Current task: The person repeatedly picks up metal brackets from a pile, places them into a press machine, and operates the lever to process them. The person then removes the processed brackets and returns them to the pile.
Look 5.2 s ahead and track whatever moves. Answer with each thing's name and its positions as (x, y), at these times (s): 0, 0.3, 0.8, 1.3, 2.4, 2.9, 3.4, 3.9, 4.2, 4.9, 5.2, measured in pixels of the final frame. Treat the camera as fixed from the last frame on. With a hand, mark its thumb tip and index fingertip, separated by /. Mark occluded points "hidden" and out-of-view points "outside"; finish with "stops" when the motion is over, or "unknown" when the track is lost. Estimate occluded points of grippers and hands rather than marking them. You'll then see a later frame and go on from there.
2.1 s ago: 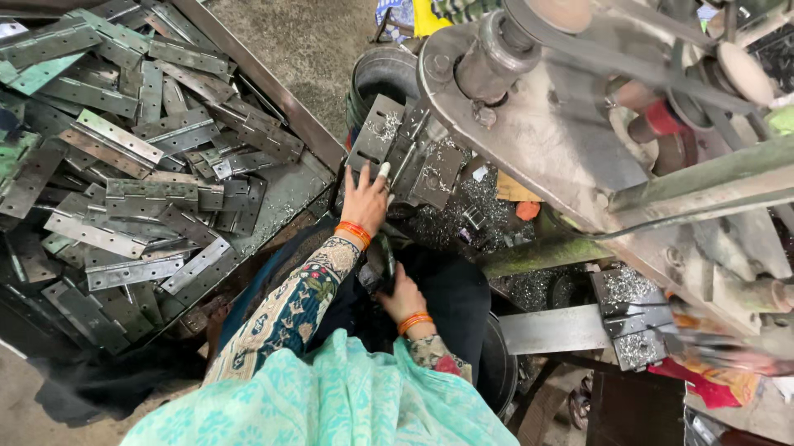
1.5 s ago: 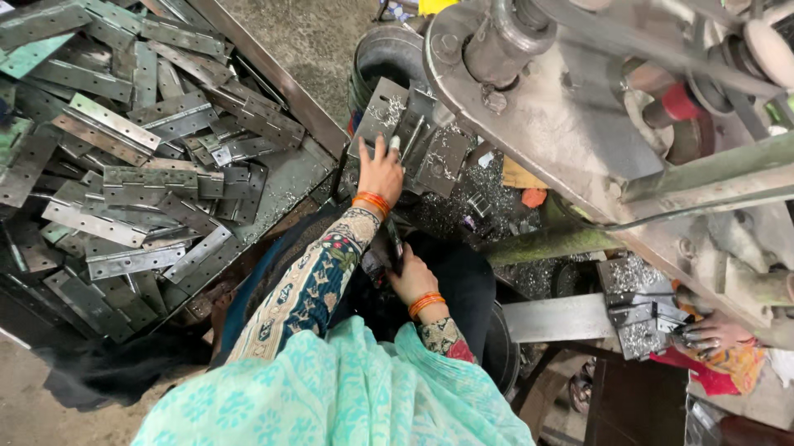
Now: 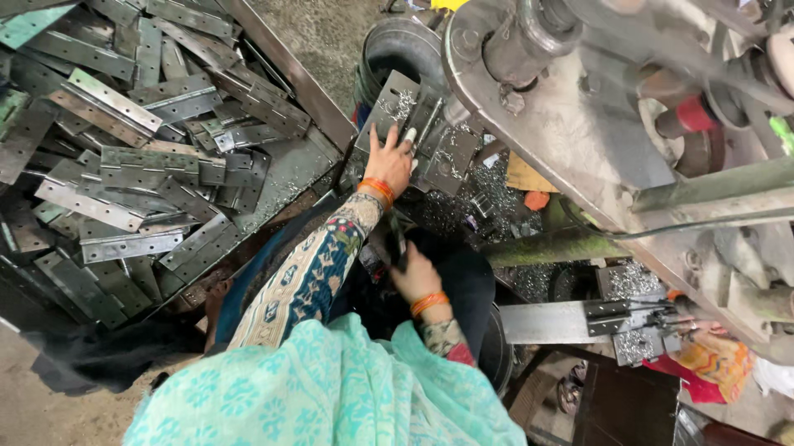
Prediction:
steel hinge bracket: (424, 130) (424, 119) (422, 114) (403, 155) (408, 147) (410, 153) (439, 163) (403, 153) (408, 151) (413, 141) (415, 136)
left hand: (411, 163)/(407, 152) (412, 148)/(409, 136) (405, 156)/(403, 147) (384, 195)/(383, 185) (392, 175)/(391, 167) (397, 189)/(398, 182) (409, 158)/(413, 148) (390, 193)/(387, 169) (390, 183)/(391, 173) (404, 167)/(398, 159) (403, 168)/(401, 158)
right hand: (390, 268)/(408, 239) (385, 270)/(406, 243) (389, 266)/(405, 242) (386, 258)/(401, 238) (390, 256)/(408, 232) (392, 252)/(403, 237) (466, 181)/(476, 171) (401, 196)/(403, 170) (397, 258)/(412, 224) (392, 263)/(410, 238) (380, 279)/(402, 251)

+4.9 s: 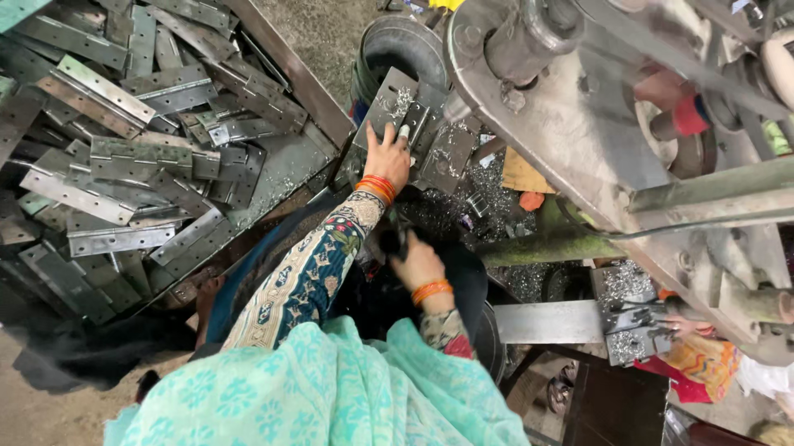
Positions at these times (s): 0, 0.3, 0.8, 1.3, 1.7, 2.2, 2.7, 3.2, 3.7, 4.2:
metal press lever with black handle: (399, 235) (391, 239) (390, 243) (400, 233) (389, 240) (394, 221) (393, 220) (395, 223) (403, 230) (406, 220)
steel hinge bracket: (417, 134) (419, 129) (426, 121) (426, 110) (426, 105) (427, 98) stops
steel hinge bracket: (191, 244) (191, 244) (191, 244) (191, 244) (191, 244) (191, 244) (201, 234) (234, 181) (416, 148) (415, 147)
left hand: (406, 160)/(401, 152) (406, 161)/(404, 151) (415, 148)/(412, 144) (414, 145)/(411, 132) (415, 137)/(416, 122) (253, 211)/(249, 195) (215, 227)/(206, 209) (253, 181)/(229, 155) (425, 181)/(430, 166) (400, 185)/(406, 172)
right hand: (391, 256)/(409, 232) (379, 272)/(401, 244) (378, 272)/(401, 240) (394, 254)/(410, 229) (379, 265)/(397, 243) (395, 246)/(411, 223) (392, 245)/(410, 223) (390, 249)/(405, 231) (388, 246)/(406, 226) (397, 246)/(411, 226)

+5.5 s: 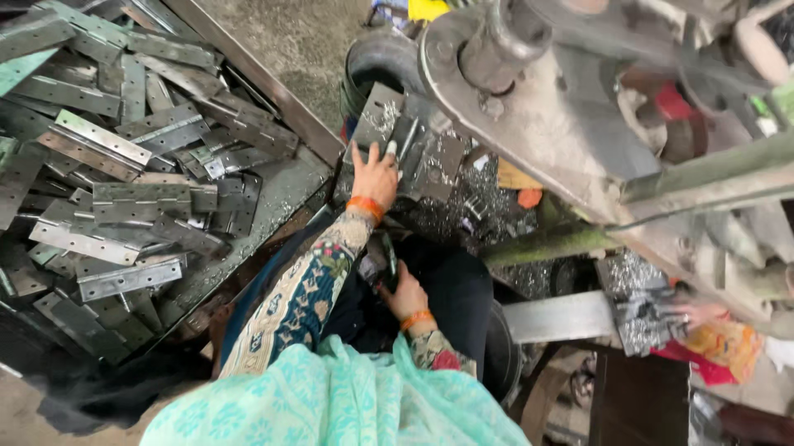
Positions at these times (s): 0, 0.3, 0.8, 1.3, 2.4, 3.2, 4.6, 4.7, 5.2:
metal press lever with black handle: (388, 256) (398, 240) (389, 254) (385, 261) (394, 240) (400, 262) (390, 259) (396, 245) (386, 257)
steel hinge bracket: (404, 149) (406, 135) (407, 132) (413, 125) (407, 147) (399, 166) (404, 149) (406, 139) (406, 131)
left hand: (392, 174)/(388, 166) (397, 165)/(396, 160) (403, 170)/(399, 158) (403, 155)/(401, 147) (387, 191)/(388, 182) (389, 194)/(383, 171) (393, 172)/(392, 161) (392, 170)/(392, 162) (399, 172)/(398, 158)
right hand: (377, 291)/(398, 264) (393, 265)/(405, 244) (382, 279)/(399, 251) (379, 281)/(396, 257) (392, 255)/(406, 242) (396, 211)/(399, 185) (385, 282)/(401, 257) (392, 273)/(404, 253) (380, 282)/(398, 257)

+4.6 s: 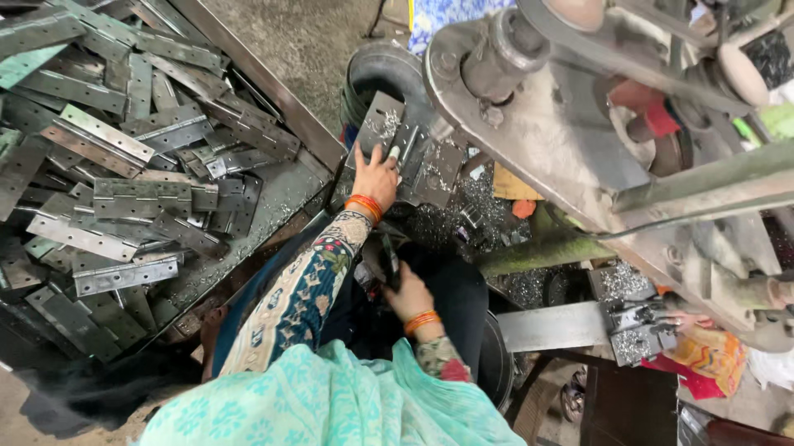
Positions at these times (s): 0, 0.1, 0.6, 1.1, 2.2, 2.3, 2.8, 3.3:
steel hinge bracket: (407, 151) (409, 141) (409, 133) (417, 134) (413, 124) stops
steel hinge bracket: (143, 198) (143, 198) (143, 198) (143, 198) (143, 198) (136, 190) (245, 174) (393, 196)
left hand: (396, 173)/(395, 162) (394, 171)/(394, 163) (402, 172)/(400, 159) (404, 163)/(402, 154) (148, 196)/(115, 180) (133, 199)/(106, 182) (261, 181)/(271, 165) (395, 212)/(404, 203)

